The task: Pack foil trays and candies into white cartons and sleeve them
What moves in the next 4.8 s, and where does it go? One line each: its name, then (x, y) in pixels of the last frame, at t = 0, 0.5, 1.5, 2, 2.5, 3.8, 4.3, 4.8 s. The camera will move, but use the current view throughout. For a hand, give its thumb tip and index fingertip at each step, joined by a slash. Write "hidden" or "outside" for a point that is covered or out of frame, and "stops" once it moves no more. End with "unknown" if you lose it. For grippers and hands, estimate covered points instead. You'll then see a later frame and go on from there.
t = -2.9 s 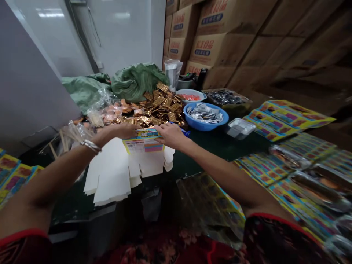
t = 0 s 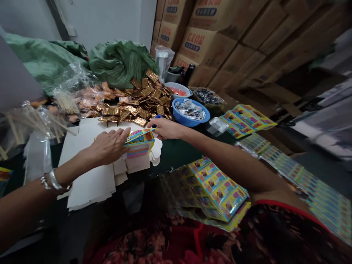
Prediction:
colorful printed carton: (134, 142) (138, 142) (139, 142) (133, 143) (130, 146) (129, 147) (134, 153) (135, 147)
left hand: (127, 145)/(129, 130) (128, 145)/(136, 130) (128, 145)/(138, 133) (108, 147)/(126, 143) (104, 150)/(123, 140) (109, 149)/(122, 139) (120, 161)/(127, 150) (120, 157)/(127, 148)
right hand: (155, 132)/(147, 131) (154, 138)/(148, 133) (155, 150)/(154, 134) (157, 146)/(148, 136) (173, 119)/(175, 124) (176, 133)/(180, 131) (164, 155)/(165, 157) (148, 145)/(150, 152)

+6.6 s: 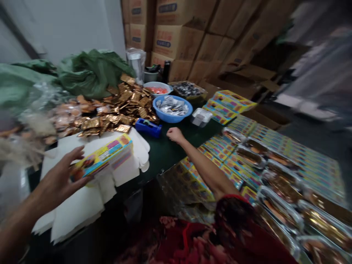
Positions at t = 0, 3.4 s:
colorful printed carton: (105, 158) (221, 189)
left hand: (93, 168)/(89, 148) (159, 185)/(165, 179)
right hand: (168, 133)/(170, 134) (212, 183)/(210, 185)

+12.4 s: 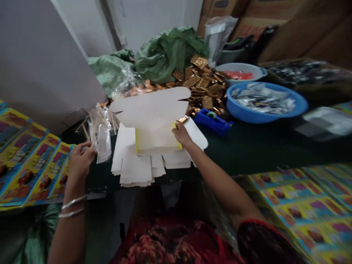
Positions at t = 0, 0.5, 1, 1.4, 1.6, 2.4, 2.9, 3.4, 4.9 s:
white carton with yellow sides: (156, 128) (157, 126) (153, 127) (147, 129) (152, 123) hidden hidden (182, 148) (153, 125)
foil tray with gold packets: hidden hidden hidden hidden outside outside outside outside (169, 133)
wooden stick in clear wrapper: hidden hidden (83, 126) (148, 134) (169, 133) hidden hidden hidden hidden
left hand: (97, 144)/(94, 142) (98, 125)/(96, 126) (84, 133)/(84, 131) (137, 141)/(135, 145) (161, 140)/(160, 143) unknown
right hand: (173, 130)/(170, 128) (174, 129)/(173, 128) (96, 147)/(97, 151) (155, 159)/(158, 154) (171, 151)/(170, 152) outside outside outside (156, 143)/(160, 143)

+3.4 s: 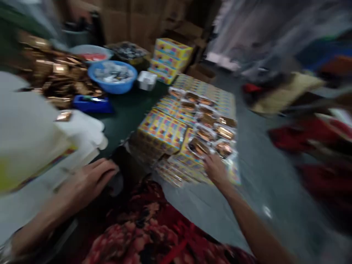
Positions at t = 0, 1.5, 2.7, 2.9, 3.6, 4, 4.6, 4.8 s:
white carton with yellow sides: (30, 147) outside (1, 140) (48, 127) (60, 122) (66, 119) (56, 126) (56, 124)
foil tray with gold packets: (200, 149) (45, 139) (48, 141) (61, 134) (79, 130) (88, 128) (80, 132) (78, 131)
wrapped orange candies: hidden hidden hidden hidden outside outside (21, 153) (32, 145)
left hand: (111, 172)/(115, 173) (23, 167)/(36, 171) outside (30, 159)/(39, 142) outside outside (20, 152)/(30, 146) (32, 144)/(32, 141)
right hand: (204, 160)/(200, 163) (30, 161)/(40, 157) (51, 119)/(61, 118) (66, 116)/(77, 114) unknown

